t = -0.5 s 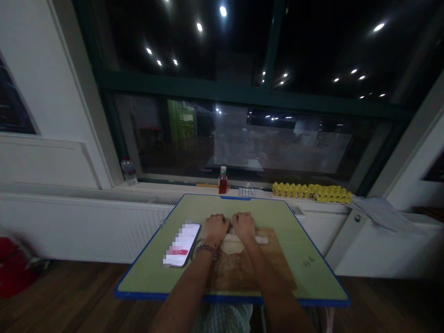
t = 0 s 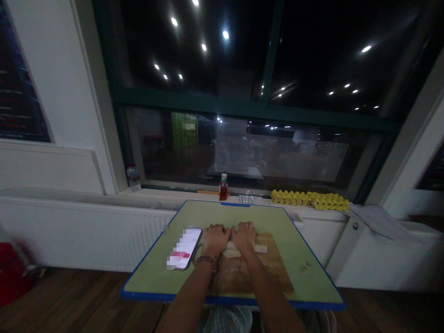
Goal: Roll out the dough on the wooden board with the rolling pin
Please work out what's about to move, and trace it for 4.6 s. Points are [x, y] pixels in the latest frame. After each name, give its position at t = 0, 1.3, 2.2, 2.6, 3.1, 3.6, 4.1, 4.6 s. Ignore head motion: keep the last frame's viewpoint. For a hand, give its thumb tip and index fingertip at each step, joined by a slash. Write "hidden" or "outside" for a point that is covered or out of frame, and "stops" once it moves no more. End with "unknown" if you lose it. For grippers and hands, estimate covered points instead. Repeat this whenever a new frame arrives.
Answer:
right hand: [234, 227]/[239, 226] [234, 229]/[237, 230] [234, 225]/[237, 228] [235, 223]/[236, 227] [235, 222]/[236, 226] [236, 220]/[236, 224] [237, 218]/[236, 221] [236, 216]/[236, 219]

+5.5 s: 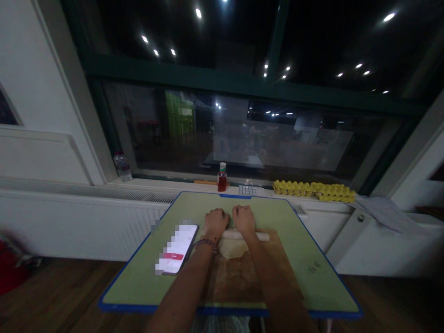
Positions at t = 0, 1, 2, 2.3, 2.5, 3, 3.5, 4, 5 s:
wooden rolling pin: [239, 236] [238, 235] [238, 235] [238, 236] [237, 236] [237, 240] [236, 242] [236, 248] [233, 249]
left hand: [226, 214]/[224, 216] [226, 213]/[224, 216] [226, 214]/[224, 217] [225, 215]/[223, 218] [226, 216]/[223, 219] [227, 221]/[221, 221] [223, 227]/[221, 227] [222, 234]/[224, 227] [214, 241]/[216, 230]
right hand: [235, 208]/[235, 211] [234, 206]/[234, 210] [233, 208]/[234, 212] [233, 209]/[234, 213] [233, 210]/[234, 214] [233, 217]/[237, 216] [231, 222]/[236, 220] unknown

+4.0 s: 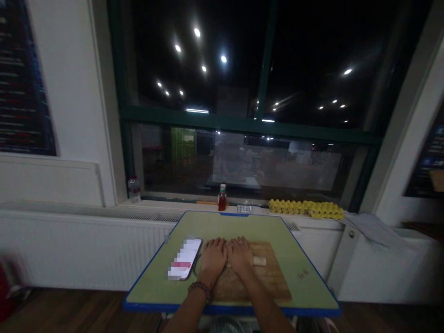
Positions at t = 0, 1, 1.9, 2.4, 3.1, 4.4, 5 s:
wooden rolling pin: [236, 260] [233, 261] [246, 243] stops
left hand: [224, 247]/[225, 242] [217, 253]/[218, 243] [232, 267]/[231, 252] [232, 263]/[233, 255] [230, 263]/[232, 255] [217, 247]/[218, 248] [220, 253]/[224, 250]

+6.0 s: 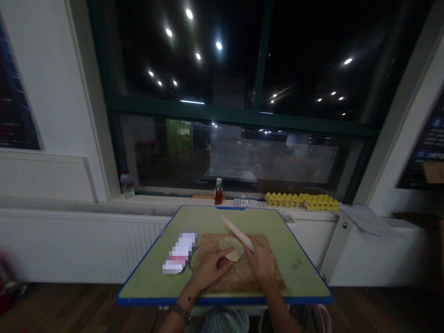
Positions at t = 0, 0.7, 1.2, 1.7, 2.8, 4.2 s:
wooden rolling pin: [241, 237] [231, 245] [231, 251] [230, 253] [230, 256] [231, 256]
left hand: [230, 264]/[233, 250] [220, 250]/[224, 244] [220, 251]/[225, 237] [224, 252]/[225, 242] [222, 258]/[223, 248] [227, 239]/[222, 228]
right hand: [248, 246]/[250, 241] [243, 252]/[240, 247] [237, 256]/[235, 250] unknown

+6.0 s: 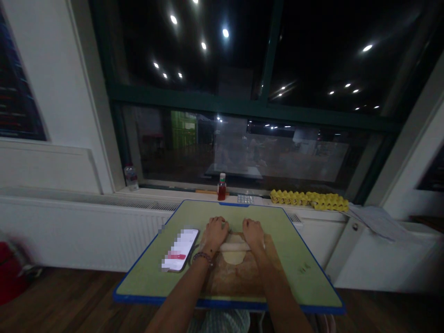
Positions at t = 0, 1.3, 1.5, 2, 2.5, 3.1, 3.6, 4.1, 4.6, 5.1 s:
left hand: [226, 223]/[225, 223] [229, 234]/[229, 233] [227, 237]/[229, 234] [225, 238]/[228, 233] [232, 237]/[232, 234] [233, 234]/[230, 238] [230, 233]/[231, 234] [229, 232]/[229, 236] stops
right hand: [242, 230]/[245, 224] [238, 231]/[236, 233] [238, 231]/[236, 232] [239, 233]/[235, 233] [237, 234]/[234, 234] [238, 232]/[235, 233] stops

